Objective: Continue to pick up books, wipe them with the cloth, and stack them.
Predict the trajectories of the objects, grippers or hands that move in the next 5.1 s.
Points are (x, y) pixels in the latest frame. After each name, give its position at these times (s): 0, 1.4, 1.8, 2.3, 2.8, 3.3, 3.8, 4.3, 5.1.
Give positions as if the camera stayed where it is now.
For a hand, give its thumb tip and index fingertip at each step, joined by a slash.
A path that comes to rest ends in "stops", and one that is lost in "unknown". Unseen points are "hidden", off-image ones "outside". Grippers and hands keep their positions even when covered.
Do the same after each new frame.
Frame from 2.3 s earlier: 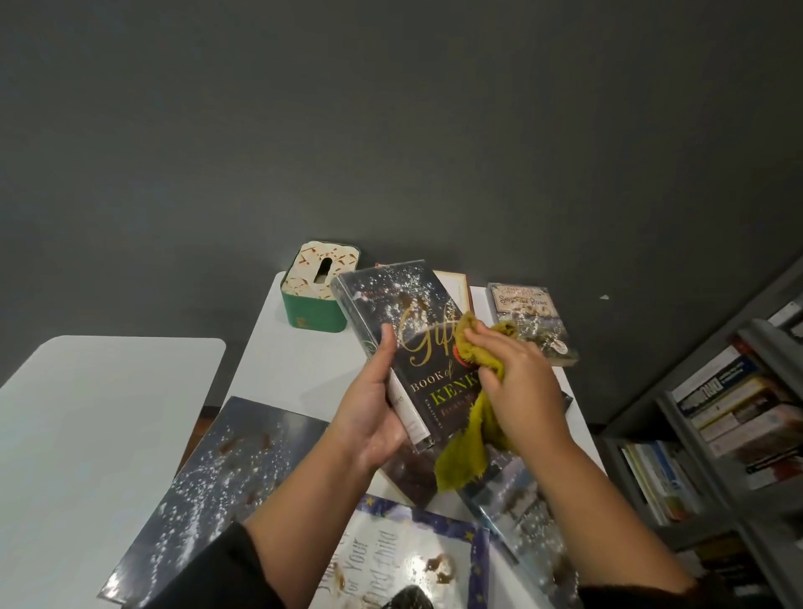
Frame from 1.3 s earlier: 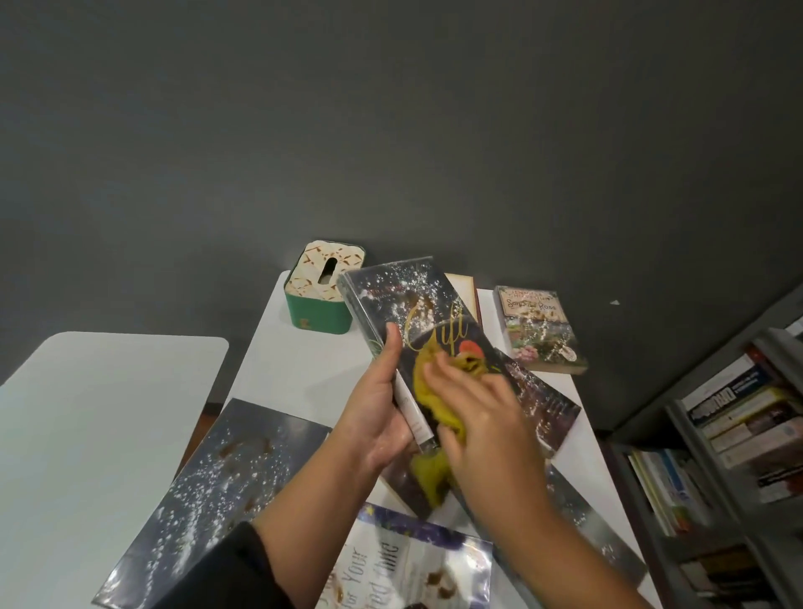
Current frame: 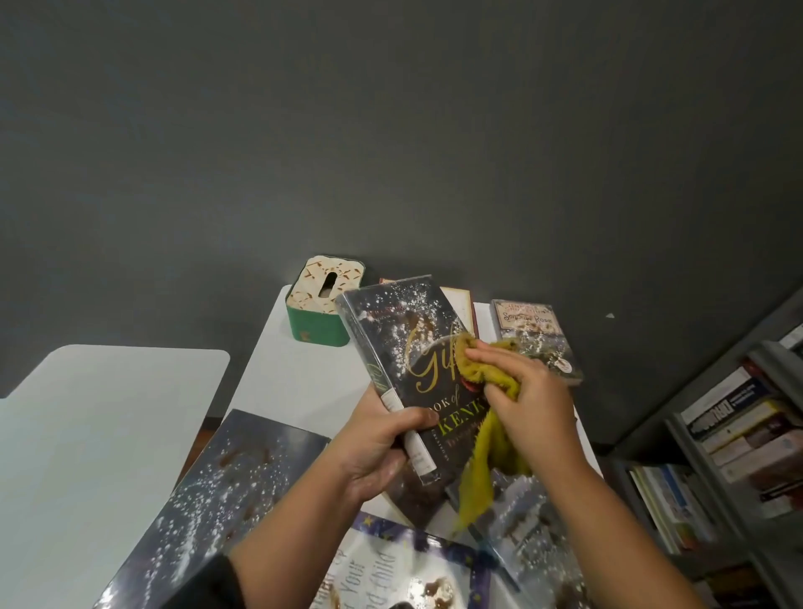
yellow-green cloth: (489, 421) (469, 442) (457, 431) (464, 424) (444, 430) (464, 421) (464, 430) (453, 440) (465, 440)
black KenKen gift book: (420, 374) (418, 386) (417, 376) (424, 374) (409, 376) (430, 387) (438, 391) (432, 400) (439, 406)
left hand: (439, 425)/(446, 381) (447, 436)/(451, 381) (447, 423)/(447, 373) (450, 427)/(450, 373) (425, 423)/(433, 368) (440, 443)/(449, 382) (446, 444)/(453, 383) (446, 453)/(454, 392) (441, 468)/(455, 401)
right hand: (483, 389)/(461, 347) (456, 390)/(423, 358) (453, 399)/(419, 366) (465, 373)/(443, 335) (438, 391)/(421, 338) (452, 372)/(444, 334) (456, 372)/(447, 334) (434, 382)/(414, 347) (460, 367)/(452, 336)

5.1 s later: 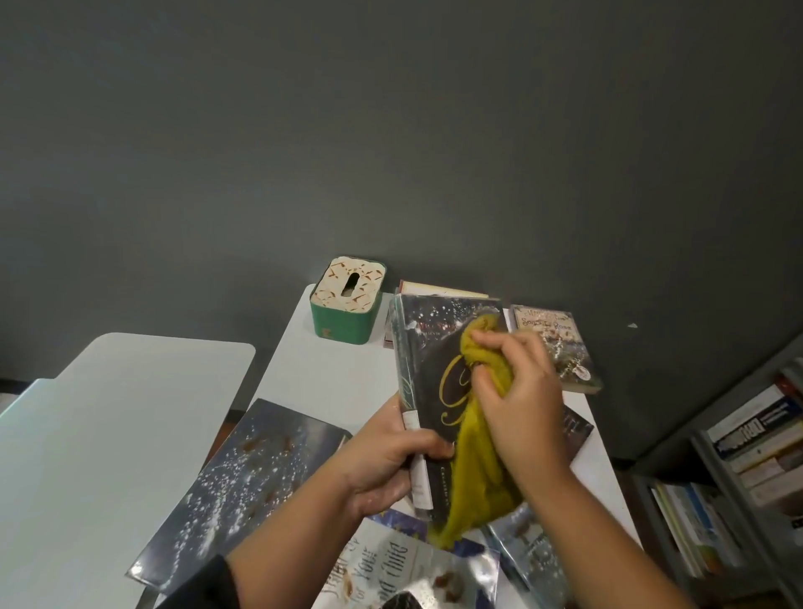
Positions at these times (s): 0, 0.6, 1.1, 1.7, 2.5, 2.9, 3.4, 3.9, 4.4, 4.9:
yellow-green cloth: (478, 433) (474, 436) (508, 442) (491, 465) (476, 450) (524, 428) (509, 418) (462, 456) (505, 411) (481, 428)
black KenKen gift book: (454, 399) (465, 401) (484, 416) (477, 417) (494, 420) (489, 428) (485, 433) (461, 399) (476, 420) (471, 447)
left hand: (455, 457)/(470, 397) (461, 458)/(482, 403) (469, 475)/(492, 415) (468, 474)/(488, 421) (470, 483)/(497, 425) (469, 493)/(487, 424) (470, 500)/(484, 429) (439, 391)/(457, 378) (467, 446)/(468, 400) (458, 490)/(467, 422)
right hand: (476, 364)/(469, 334) (470, 376)/(463, 342) (504, 371)/(505, 345) (464, 390)/(459, 366) (444, 386)/(430, 358) (536, 342)/(530, 320) (524, 331)/(515, 308) (453, 424)/(450, 388) (521, 324)/(519, 305) (483, 334)/(475, 307)

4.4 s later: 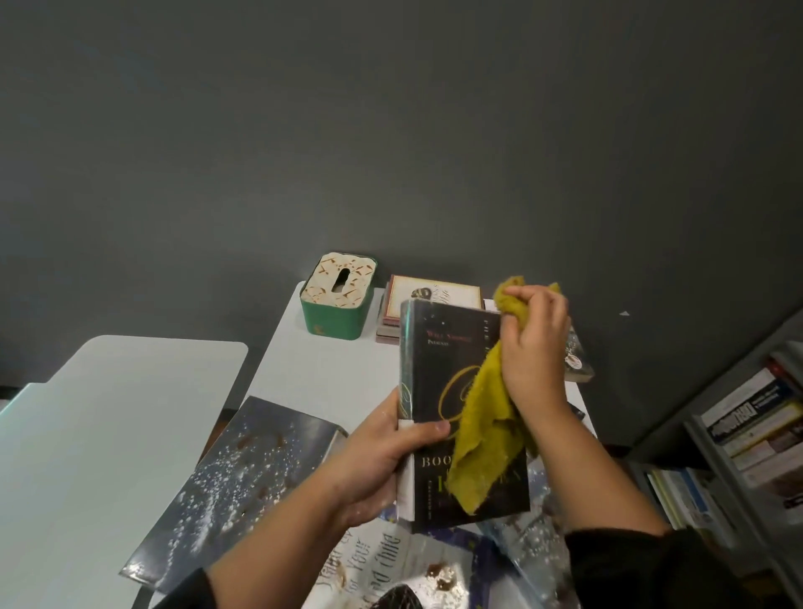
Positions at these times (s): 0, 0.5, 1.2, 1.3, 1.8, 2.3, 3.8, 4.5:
yellow-green cloth: (492, 402) (468, 418) (473, 444) (444, 448) (472, 448) (543, 423) (437, 434) (450, 469)
black KenKen gift book: (460, 411) (456, 438) (454, 412) (445, 395) (427, 364) (444, 395) (458, 388) (500, 409)
left hand: (451, 436)/(454, 391) (443, 480)/(454, 414) (446, 405)/(449, 384) (426, 381)/(437, 367) (392, 354)/(413, 344) (390, 372)/(409, 374) (423, 422)/(433, 386) (445, 442)/(454, 402)
right hand: (506, 315)/(504, 296) (468, 325)/(460, 299) (470, 366)/(482, 332) (398, 418)/(429, 354) (449, 415)/(465, 358) (520, 369)/(531, 342) (411, 402)/(376, 351) (433, 432)/(383, 407)

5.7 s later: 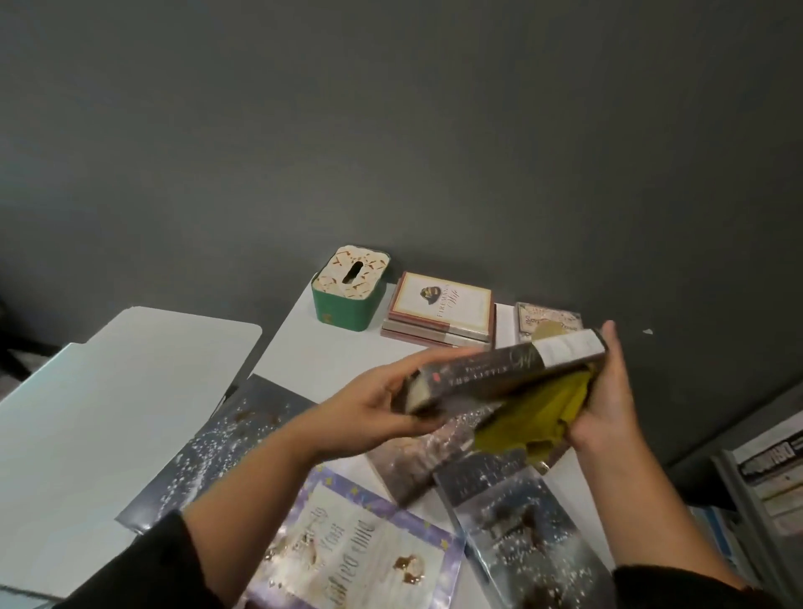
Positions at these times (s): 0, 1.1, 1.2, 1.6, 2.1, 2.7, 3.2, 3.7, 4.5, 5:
yellow-green cloth: (540, 408) (531, 408) (541, 408) (564, 417) (567, 430) (490, 356) (507, 336) (496, 352) (489, 355) (499, 360)
black KenKen gift book: (502, 373) (501, 327) (516, 325) (544, 332) (533, 348) (441, 316) (437, 325) stops
white Fireman's Wife book: (442, 304) (435, 294) (437, 296) (445, 305) (451, 273) (443, 270) (444, 290) stops
left hand: (449, 417)/(478, 356) (406, 320)/(396, 309) (408, 318)/(391, 309) (413, 320)/(406, 329) (421, 281)/(426, 284) (398, 270)/(406, 273) (402, 290)/(402, 300) (398, 315)/(395, 311) (397, 308)/(394, 306) (403, 341)/(393, 320)
right hand: (597, 318)/(541, 323) (541, 351)/(540, 350) (556, 356)/(556, 346) (584, 357)/(597, 361) (580, 375)/(580, 369) (483, 316)/(494, 309) (500, 302)/(522, 290) (481, 322)/(500, 308) (483, 326)/(491, 314) (499, 329)/(509, 314)

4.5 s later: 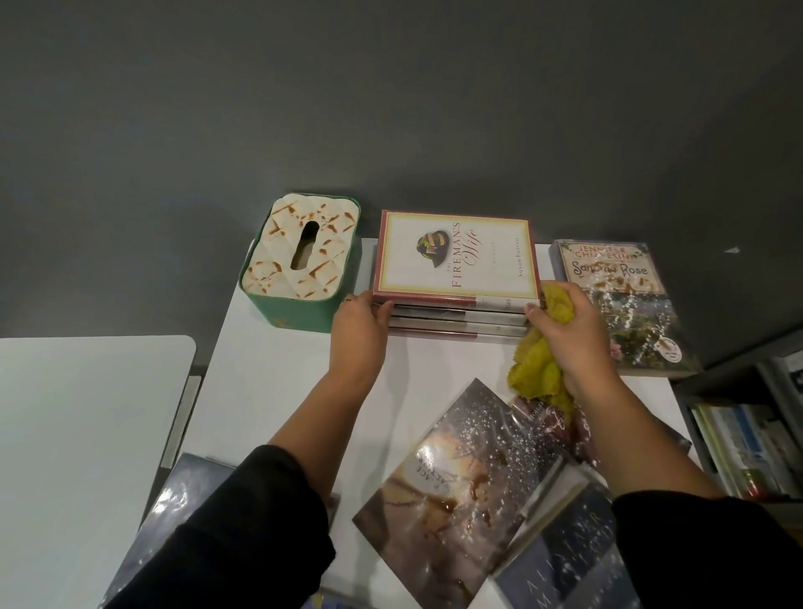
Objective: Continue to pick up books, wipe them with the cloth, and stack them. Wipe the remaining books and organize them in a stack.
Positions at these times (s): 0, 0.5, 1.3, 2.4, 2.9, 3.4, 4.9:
yellow-green cloth: (540, 352) (562, 367) outside outside outside outside outside
white Fireman's Wife book: (455, 257) (440, 289) stops
purple star-bordered book: (333, 601) (333, 601) (333, 601) outside outside outside (778, 430)
left hand: (387, 297)/(380, 289) (406, 351)/(383, 315) (393, 583)/(353, 513) outside outside outside unknown
right hand: (524, 305)/(535, 284) (559, 317)/(573, 288) (583, 550)/(598, 500) outside outside outside outside

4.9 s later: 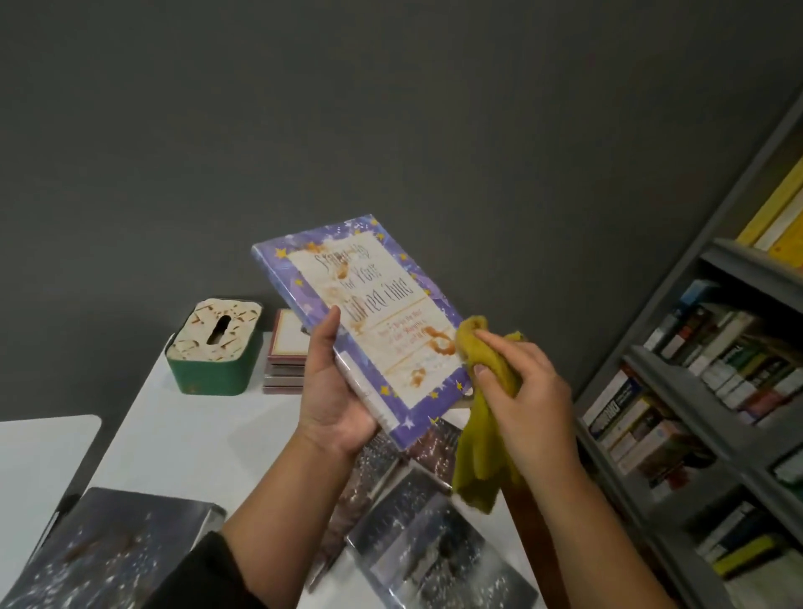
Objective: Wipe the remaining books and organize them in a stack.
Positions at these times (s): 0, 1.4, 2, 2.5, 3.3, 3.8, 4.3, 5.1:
yellow-green cloth: (483, 414) (422, 431) (429, 419) (395, 448) (437, 422) (362, 447) (410, 392) (352, 451)
purple star-bordered book: (370, 324) (345, 335) (349, 337) (349, 342) (346, 346) (363, 348) (355, 349) (344, 344)
left hand: (349, 312)/(402, 289) (326, 320)/(373, 310) (332, 326)/(384, 316) (337, 332)/(388, 324) (331, 334)/(377, 320) (339, 340)/(394, 340) (332, 335)/(387, 325) (325, 331)/(383, 326)
right hand: (475, 364)/(474, 322) (413, 385)/(404, 360) (422, 385)/(413, 353) (387, 417)/(373, 384) (429, 377)/(423, 353) (351, 430)/(337, 392) (400, 398)/(394, 366) (337, 421)/(329, 384)

